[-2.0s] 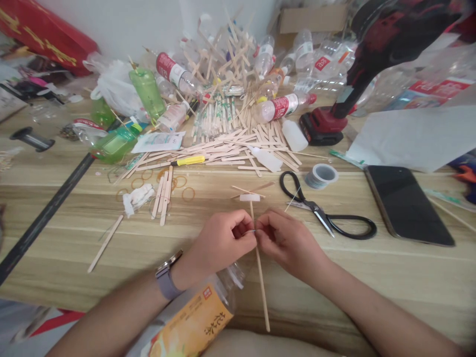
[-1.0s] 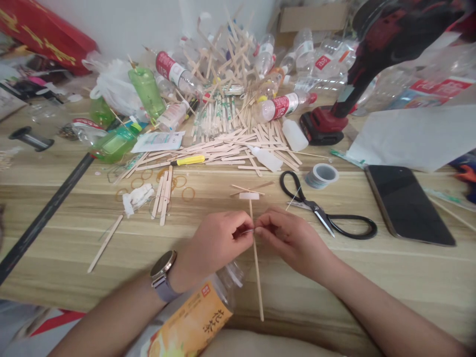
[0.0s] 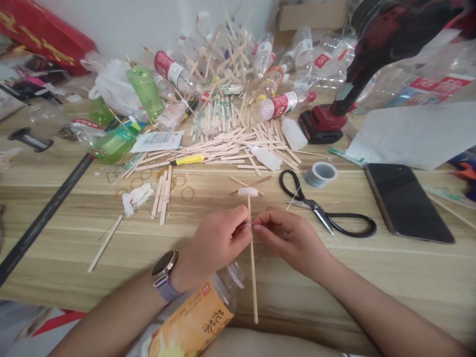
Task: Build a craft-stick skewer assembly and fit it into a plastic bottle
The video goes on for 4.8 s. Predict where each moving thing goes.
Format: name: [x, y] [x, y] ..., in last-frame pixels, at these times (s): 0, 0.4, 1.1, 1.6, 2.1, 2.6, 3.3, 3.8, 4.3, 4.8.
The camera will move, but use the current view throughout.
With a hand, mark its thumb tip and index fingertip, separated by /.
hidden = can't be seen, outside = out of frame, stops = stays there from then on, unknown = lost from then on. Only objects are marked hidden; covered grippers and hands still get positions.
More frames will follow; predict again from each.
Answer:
wooden skewer assembly with white cap: [251, 248] [254, 248] [268, 246] [276, 244] [259, 249] [258, 248] [259, 251] [256, 252] stops
thin gray string: [250, 224] [251, 222] [257, 219] [262, 216] [255, 224] [254, 221] [256, 230] stops
left hand: [245, 226]/[242, 235] [246, 225]/[244, 234] [253, 221]/[248, 230] [251, 216]/[244, 225] [250, 209]/[244, 226] [251, 212]/[245, 227] [255, 215]/[244, 230] [252, 216]/[242, 230] stops
right hand: [256, 226]/[256, 234] [259, 222]/[256, 224] [273, 219]/[270, 227] [279, 215]/[277, 222] [271, 224]/[270, 233] [268, 229]/[257, 223] [256, 223]/[257, 236] stops

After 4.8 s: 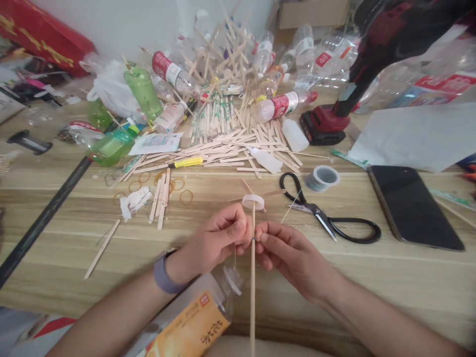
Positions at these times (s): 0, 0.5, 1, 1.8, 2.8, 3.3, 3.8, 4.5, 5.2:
wooden skewer assembly with white cap: [253, 261] [257, 257] [261, 252] [253, 256] [256, 256] [260, 244] [262, 243] [266, 244] [259, 255]
thin gray string: [254, 239] [253, 236] [256, 231] [254, 232] [256, 232] [257, 227] [257, 223] [258, 227] [255, 226]
left hand: [249, 221]/[238, 236] [244, 214]/[239, 233] [251, 231]/[257, 237] [253, 231]/[253, 239] [252, 232]/[256, 238] [254, 227]/[259, 233] [256, 223]/[259, 229] [263, 230]/[264, 233] [256, 229]/[260, 231]
right hand: [256, 234]/[258, 246] [253, 229]/[255, 241] [257, 224]/[258, 233] [258, 232]/[256, 237] [259, 231]/[260, 240] [259, 221]/[262, 236] [261, 220]/[260, 230] [254, 225]/[255, 237] [250, 228]/[253, 237]

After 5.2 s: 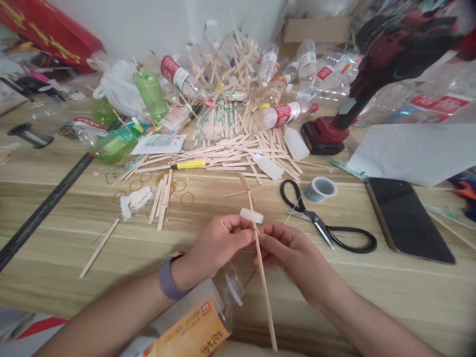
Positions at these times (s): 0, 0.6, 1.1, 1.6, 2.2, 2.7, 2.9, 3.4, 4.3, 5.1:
wooden skewer assembly with white cap: [260, 260] [258, 258] [260, 263] [257, 258] [259, 254] [261, 240] [264, 238] [261, 244] [251, 249] [257, 256]
thin gray string: [256, 230] [255, 232] [256, 236] [259, 232] [260, 235] [262, 237] [263, 239] [262, 242] [255, 234] [257, 240]
left hand: [257, 233]/[261, 235] [253, 234]/[255, 238] [254, 238]/[254, 242] [262, 230]/[259, 236] [263, 234]/[264, 237] [266, 235]/[267, 237] [265, 238]/[268, 238] [261, 240]/[272, 240] [254, 234]/[255, 242] [255, 239]/[251, 247]
right hand: [252, 232]/[253, 241] [261, 231]/[253, 221] [263, 238]/[260, 246] [262, 238]/[263, 247] [260, 235]/[269, 245] [259, 242]/[268, 245] [262, 241]/[271, 246] [259, 246]/[264, 248] [257, 231]/[259, 242] [251, 241]/[263, 253]

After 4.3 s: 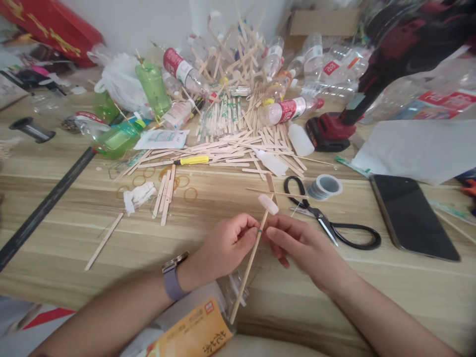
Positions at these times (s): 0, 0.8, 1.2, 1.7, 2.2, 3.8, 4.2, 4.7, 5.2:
wooden skewer assembly with white cap: [256, 245] [261, 252] [262, 258] [262, 259] [269, 256] [255, 255] [253, 250] [252, 245] [251, 245]
small white glue bottle: [272, 164] [272, 164] [272, 164] [272, 164] [272, 164] [272, 164] [272, 160] [306, 166] [319, 181]
flat wooden craft stick: hidden hidden hidden hidden hidden hidden hidden [271, 161] [296, 139]
thin gray string: [260, 230] [262, 237] [263, 240] [263, 237] [270, 235] [259, 233] [256, 229] [254, 225] [253, 224]
left hand: [258, 230]/[260, 238] [259, 236]/[255, 243] [259, 241]/[255, 247] [257, 239]/[254, 245] [255, 240]/[266, 237] [253, 235]/[255, 237] [249, 231]/[251, 233] [248, 228]/[250, 230] [245, 226]/[248, 229]
right hand: [262, 227]/[263, 238] [255, 237]/[267, 250] [262, 243]/[272, 251] [257, 238]/[271, 253] [265, 238]/[279, 247] [346, 200]/[339, 208] [275, 166]/[281, 164] [306, 170]/[302, 172] [323, 189]/[297, 187]

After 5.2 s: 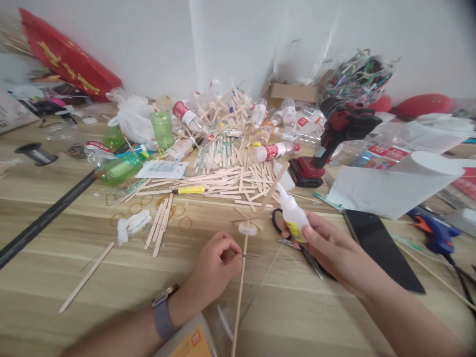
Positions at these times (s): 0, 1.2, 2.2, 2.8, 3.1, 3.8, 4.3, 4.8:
wooden skewer assembly with white cap: [242, 278] [231, 268] [238, 280] [240, 280] [244, 280] [242, 281] [245, 283] [243, 279]
small white glue bottle: [295, 218] [294, 275] [299, 270] stops
flat wooden craft stick: [274, 185] [266, 247] [267, 264] [280, 271] [289, 240] [244, 243] stops
thin gray string: [244, 256] [238, 247] [242, 254] [240, 251] [244, 255] [248, 259] stops
left hand: [236, 257]/[239, 261] [246, 244]/[235, 254] [255, 253]/[238, 259] [245, 251]/[235, 258] [248, 259]/[239, 266] [251, 260]/[245, 270] [254, 261]/[246, 271] [251, 257]/[243, 267]
right hand: [298, 224]/[281, 220] [292, 286]/[284, 269] [357, 282]/[339, 235] [326, 285]/[309, 284] [319, 273]/[315, 284] [263, 274]/[260, 278] [262, 275]/[261, 282] [263, 276]/[260, 282]

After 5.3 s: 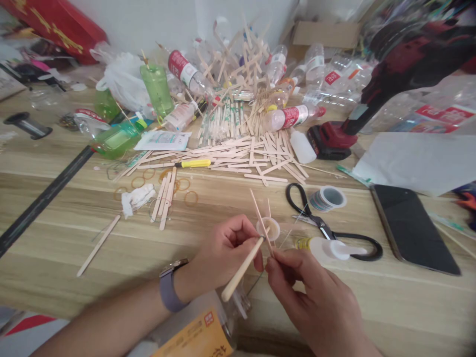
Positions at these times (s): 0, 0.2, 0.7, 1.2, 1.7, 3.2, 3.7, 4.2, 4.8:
wooden skewer assembly with white cap: [255, 250] [255, 250] [255, 255] [240, 237] [249, 250] [247, 255] [244, 247] [258, 265] [263, 265]
flat wooden craft stick: [262, 222] [263, 222] [264, 224] [263, 234] [288, 243] [263, 233] [309, 222] [354, 212] [354, 212]
thin gray string: [263, 238] [263, 238] [263, 240] [254, 228] [259, 230] [258, 240] [257, 233] [261, 239] [259, 238]
left hand: [272, 238]/[255, 245] [272, 239]/[255, 246] [271, 241]/[255, 248] [258, 228]/[247, 237] [262, 230]/[250, 239] [269, 241]/[250, 246] [262, 236]/[245, 243] [274, 241]/[248, 245] [253, 242]/[249, 252]
right hand: [274, 259]/[268, 260] [274, 260]/[267, 258] [275, 263]/[268, 264] [277, 275]/[275, 280] [308, 276]/[308, 296] [262, 265]/[263, 277] unknown

